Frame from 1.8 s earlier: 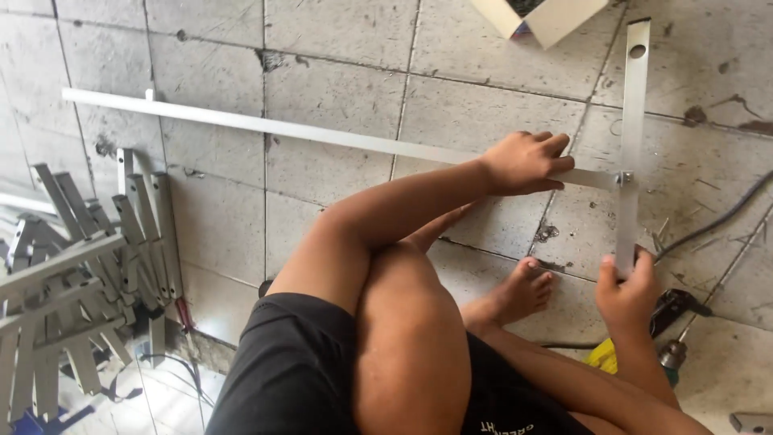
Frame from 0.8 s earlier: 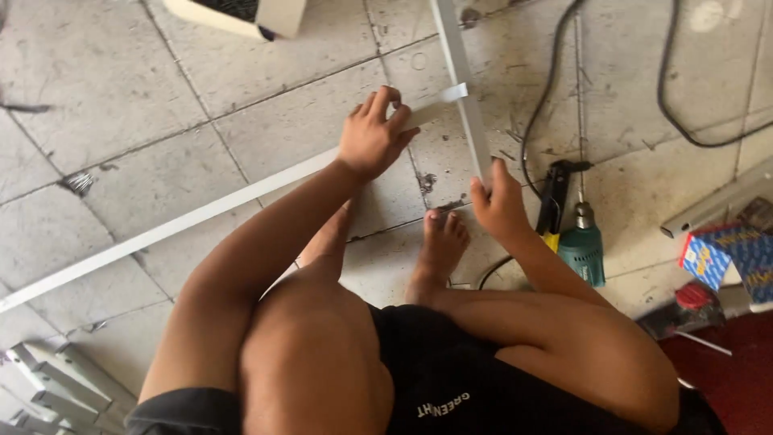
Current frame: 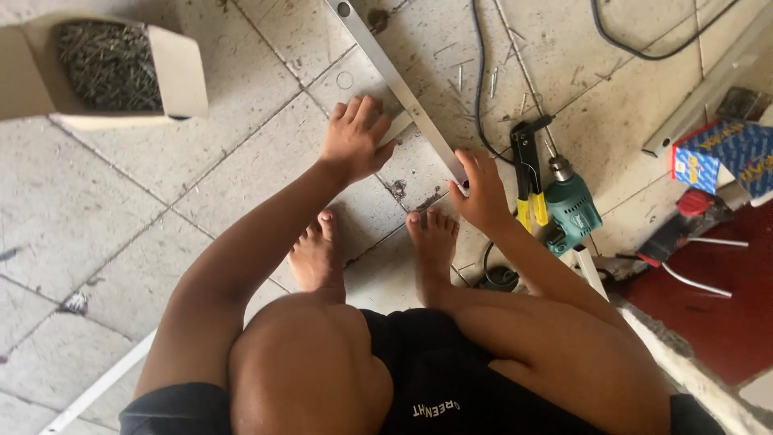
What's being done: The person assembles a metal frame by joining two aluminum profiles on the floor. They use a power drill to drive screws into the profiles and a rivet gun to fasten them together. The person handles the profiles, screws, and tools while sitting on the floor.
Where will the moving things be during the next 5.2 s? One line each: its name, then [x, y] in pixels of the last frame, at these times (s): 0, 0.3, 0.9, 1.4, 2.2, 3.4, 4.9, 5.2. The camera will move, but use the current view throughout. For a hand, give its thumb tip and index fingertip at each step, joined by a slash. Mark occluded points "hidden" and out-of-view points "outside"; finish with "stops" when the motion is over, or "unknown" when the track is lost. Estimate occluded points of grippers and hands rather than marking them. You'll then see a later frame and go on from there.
long aluminum profile: [135, 355] [108, 376] [323, 200] [285, 239] [328, 216] [339, 226] [322, 242] [322, 244]
short aluminum profile with bracket: [402, 94] [408, 88] [419, 107] [413, 96] [499, 105] [473, 117] [400, 143] [396, 146]
left hand: [395, 142]/[385, 124] [399, 140]/[398, 95] [421, 134]/[433, 97] [421, 147]/[412, 125] [425, 148]/[438, 108] [431, 161]/[422, 124] [427, 174]/[426, 157] [425, 180]/[422, 161]
right hand: [453, 181]/[457, 150] [462, 175]/[463, 149] [467, 175]/[468, 149] [476, 184]/[477, 152] [497, 189]/[511, 168] [476, 208]/[493, 182] [499, 177]/[507, 156] [504, 156]/[509, 140]

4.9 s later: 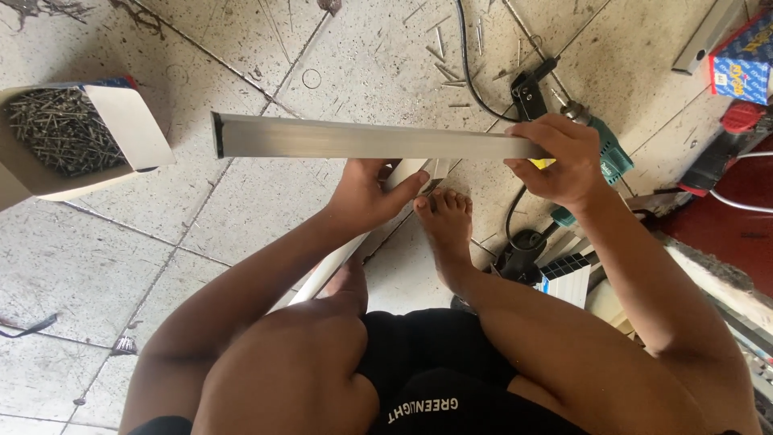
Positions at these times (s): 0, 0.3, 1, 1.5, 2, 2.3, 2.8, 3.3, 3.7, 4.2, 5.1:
long aluminum profile: [324, 272] [326, 271] [320, 279] [321, 276] [321, 254] [311, 258] [290, 293] outside [225, 368] [241, 336] [176, 379]
short aluminum profile with bracket: [386, 141] [381, 147] [391, 160] [434, 66] [462, 93] [457, 83] [403, 79] [360, 100] [368, 100] [380, 98] [385, 93]
left hand: [420, 175]/[416, 155] [419, 180]/[413, 157] [428, 177]/[414, 160] [431, 179]/[434, 127] [419, 125]/[430, 122] [397, 110]/[410, 112] [399, 144]/[380, 118] [389, 147]/[347, 122] [345, 218]/[320, 198] [334, 197]/[331, 191] [369, 176]/[352, 137]
right hand: [503, 158]/[508, 130] [504, 135]/[507, 114] [510, 144]/[513, 123] [540, 127]/[547, 105] [539, 161]/[545, 145] [523, 162]/[526, 151] [471, 162]/[464, 153] [439, 172]/[439, 147] [437, 177]/[438, 142] [402, 135]/[400, 101] [411, 139]/[407, 97]

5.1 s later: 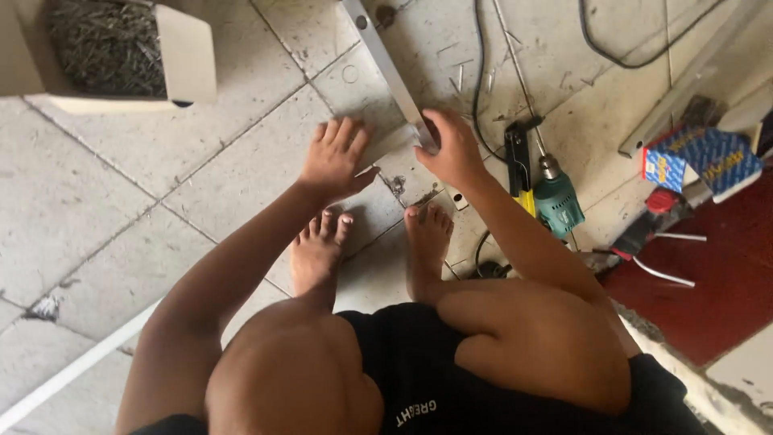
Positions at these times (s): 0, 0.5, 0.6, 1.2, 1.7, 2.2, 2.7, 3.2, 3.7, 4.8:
long aluminum profile: [127, 332] [304, 208] [306, 204] [295, 216] [295, 215] [295, 214] [294, 214] [316, 201] [328, 194] [333, 192]
green power drill: [557, 203] [557, 203] [557, 203] [603, 188] [486, 243] [463, 224] [463, 218] [445, 216] [439, 201] [437, 183]
left hand: [374, 171]/[371, 130] [404, 156]/[423, 111] [410, 154]/[425, 110] [412, 162]/[434, 104] [404, 159]/[429, 116] [405, 158]/[430, 117] [404, 158]/[429, 116] [401, 156]/[426, 113] stops
right hand: [417, 148]/[423, 110] [515, 192]/[531, 176] [443, 210]/[456, 193] [417, 229]/[422, 211] [529, 292]/[530, 227] [503, 266]/[497, 206] [503, 264]/[493, 200] [458, 280]/[443, 198] [470, 220]/[430, 190] [469, 215]/[424, 185]

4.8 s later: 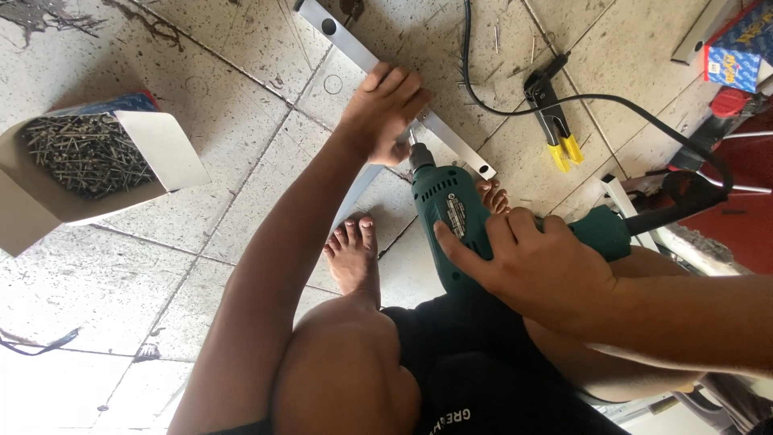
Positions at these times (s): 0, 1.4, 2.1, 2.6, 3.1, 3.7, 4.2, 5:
long aluminum profile: [353, 198] [343, 254] [343, 254] [343, 254] [343, 254] [343, 254] [343, 254] [327, 224]
green power drill: [457, 224] [622, 123] [630, 121] stops
black rivet gun with yellow handles: [551, 116] [551, 116] [548, 115] [696, 142] [584, 155] [501, 194] [472, 204] [452, 163]
small metal rivet: hidden hidden hidden hidden hidden [451, 197] [436, 167] [420, 133]
left hand: [413, 153]/[427, 95] [96, 153]/[108, 142] [85, 171]/[112, 151] [107, 160]/[118, 147] [208, 174]/[220, 174] [440, 197]/[469, 180] [428, 185]/[450, 159] [415, 156]/[433, 96]
right hand: [499, 242]/[443, 225] [642, 156]/[699, 141] [546, 149]/[565, 132] [663, 192]/[651, 163] [594, 212]/[609, 207] [503, 205]/[514, 207] [480, 226]/[480, 211] [465, 181]/[467, 153]

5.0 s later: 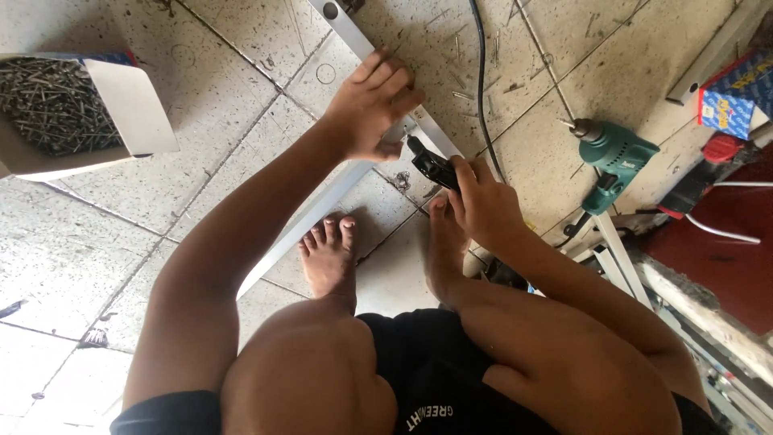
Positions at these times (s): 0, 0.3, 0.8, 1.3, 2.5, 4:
long aluminum profile: [304, 221] [306, 217] [282, 249] [292, 235] [299, 229] [351, 171]
short aluminum profile with bracket: [399, 97] [398, 91] [390, 81] [399, 82] [407, 82] [417, 86]
black rivet gun with yellow handles: [437, 169] [429, 163] [441, 161] [456, 166] [461, 168] outside
left hand: [402, 159]/[424, 99] [406, 157]/[421, 101] [432, 169]/[445, 144] [438, 168]/[439, 151] [438, 168]/[452, 153] [376, 192]/[359, 156]
right hand: [449, 190]/[454, 160] [445, 188]/[449, 160] [441, 176]/[451, 145] [480, 201]/[489, 193] [479, 204]/[489, 191] [596, 49]/[620, 22]

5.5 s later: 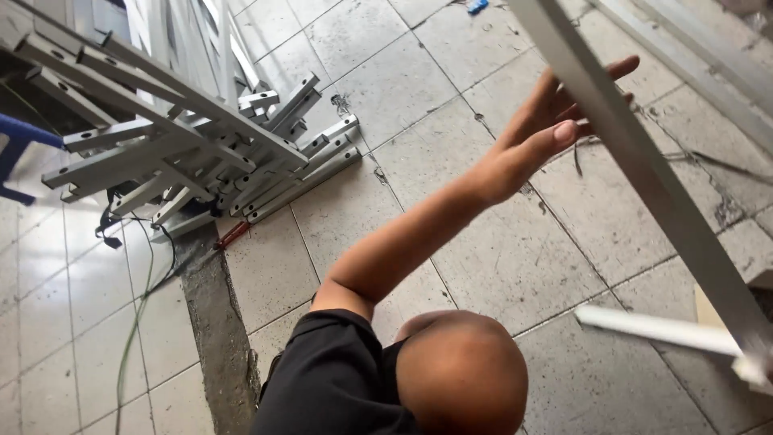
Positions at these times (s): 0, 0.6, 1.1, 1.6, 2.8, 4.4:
long aluminum profile: [628, 145] outside outside [36, 108] hidden hidden
short aluminum profile with bracket: [676, 334] [317, 204] [34, 101] [117, 93] hidden hidden
long aluminum profile: [688, 75] [688, 75] [688, 75] [688, 75] [688, 75] [623, 394]
left hand: [570, 130]/[604, 60] [137, 157]/[157, 155] [59, 148]/[84, 147] [123, 144]/[148, 148] outside [554, 326]/[569, 323]
right hand: [726, 317]/[737, 299] [89, 156]/[38, 102] [302, 208]/[297, 204] [343, 219]/[339, 217] outside outside

